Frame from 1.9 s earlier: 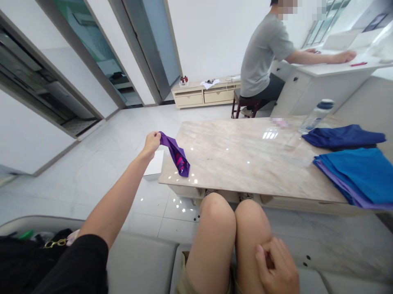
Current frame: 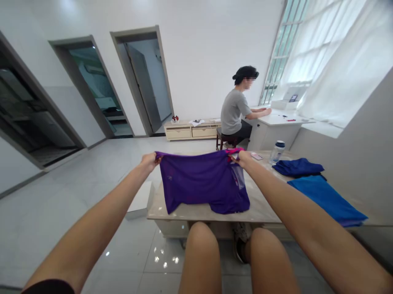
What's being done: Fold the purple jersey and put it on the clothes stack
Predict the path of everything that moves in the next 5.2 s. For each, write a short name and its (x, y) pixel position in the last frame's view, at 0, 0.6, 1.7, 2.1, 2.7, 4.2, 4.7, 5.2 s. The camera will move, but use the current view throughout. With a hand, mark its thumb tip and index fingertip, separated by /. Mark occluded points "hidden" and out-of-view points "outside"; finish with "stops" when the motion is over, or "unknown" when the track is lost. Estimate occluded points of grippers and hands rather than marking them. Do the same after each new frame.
purple jersey: (201, 181) (205, 166) (224, 177) (225, 177) (232, 182) (232, 179) stops
left hand: (157, 143)/(159, 144) (190, 191)/(188, 193) (194, 245)/(197, 226) (194, 245)/(197, 226) (206, 241)/(208, 224) (217, 242)/(217, 224) stops

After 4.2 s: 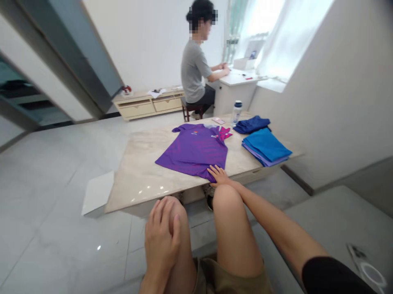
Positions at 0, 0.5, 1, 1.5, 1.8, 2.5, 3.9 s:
purple jersey: (196, 150) (197, 149) (197, 150) (197, 152) (196, 152) (195, 156) (196, 173)
left hand: (174, 216)/(174, 199) (174, 217)/(174, 199) (171, 217)/(172, 199) (161, 196)/(165, 195) (168, 170)/(168, 167) (160, 168)/(160, 169) unknown
right hand: (212, 186)/(208, 170) (211, 186)/(208, 169) (212, 185)/(209, 169) (211, 173)/(210, 169) (211, 163)/(212, 160) (209, 171)/(209, 162) (233, 200)/(235, 205)

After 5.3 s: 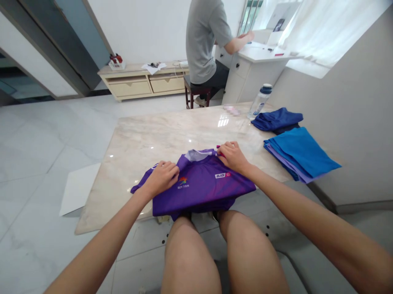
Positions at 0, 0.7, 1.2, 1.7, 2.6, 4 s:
purple jersey: (200, 183) (202, 192) (195, 186) (193, 176) stops
left hand: (176, 173)/(175, 174) (158, 191)/(162, 190) (141, 180)/(142, 179) (143, 151)/(136, 158) (167, 188)/(162, 176) (164, 190)/(165, 178)
right hand: (219, 154)/(218, 153) (243, 172)/(237, 172) (237, 155)/(235, 153) (214, 130)/(219, 132) (219, 184)/(219, 172) (244, 137)/(248, 139)

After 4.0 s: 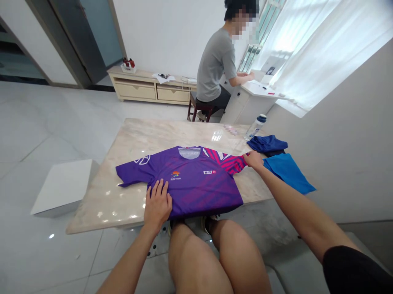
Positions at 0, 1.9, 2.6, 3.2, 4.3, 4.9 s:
purple jersey: (193, 182) (188, 188) (198, 187) (193, 188) (193, 149) (190, 166)
left hand: (168, 194)/(169, 182) (132, 171)/(127, 175) (179, 159)/(176, 158) (169, 154)/(162, 148) (162, 112)/(160, 110) (161, 174)/(166, 175)
right hand: (242, 155)/(245, 157) (238, 170)/(238, 171) (238, 170)/(238, 172) (219, 153)/(220, 151) (224, 109)/(226, 109) (222, 166)/(217, 162)

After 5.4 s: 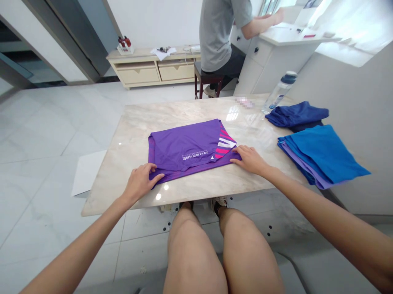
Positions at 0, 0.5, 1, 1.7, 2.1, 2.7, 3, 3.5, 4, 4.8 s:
purple jersey: (190, 150) (191, 156) (193, 153) (190, 154) (192, 154) (189, 157) (191, 160) (193, 167) (179, 167) (171, 169)
left hand: (163, 174)/(158, 169) (161, 191)/(160, 192) (181, 169)/(181, 170) (178, 182)/(177, 184) (201, 174)/(204, 174) (235, 179)/(227, 167) (240, 170)/(235, 168) (238, 194)/(237, 190) (195, 187)/(195, 185) (148, 179)/(149, 185)
right hand: (230, 158)/(231, 153) (242, 171)/(244, 173) (217, 160)/(215, 161) (232, 165)/(228, 168) (244, 154)/(243, 157) (234, 161)/(237, 166) (232, 165)/(236, 172) (239, 157)/(241, 164) (216, 141)/(214, 147) (166, 138)/(165, 141)

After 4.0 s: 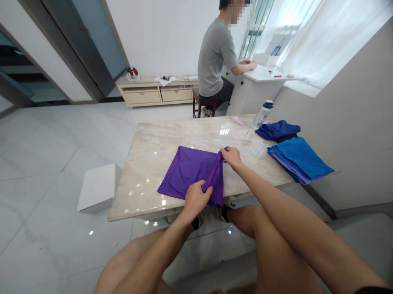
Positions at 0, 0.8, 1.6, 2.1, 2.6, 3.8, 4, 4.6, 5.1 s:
purple jersey: (193, 172) (185, 175) (183, 173) (185, 180) (184, 181) (219, 159) (222, 160) (218, 153) (220, 162)
left hand: (210, 187)/(209, 186) (167, 184)/(167, 190) (162, 184)/(160, 179) (161, 187)/(163, 184) (172, 170)/(168, 175) (196, 152)/(197, 154) (198, 152)/(200, 152) (198, 148)/(190, 145) (196, 152)/(189, 155)
right hand: (222, 151)/(221, 155) (180, 150)/(178, 152) (189, 177)/(192, 174) (202, 192)/(201, 194) (195, 177)/(201, 179) (230, 136)/(228, 142) (234, 135)/(232, 142) (234, 135)/(235, 138) (235, 141)/(237, 145)

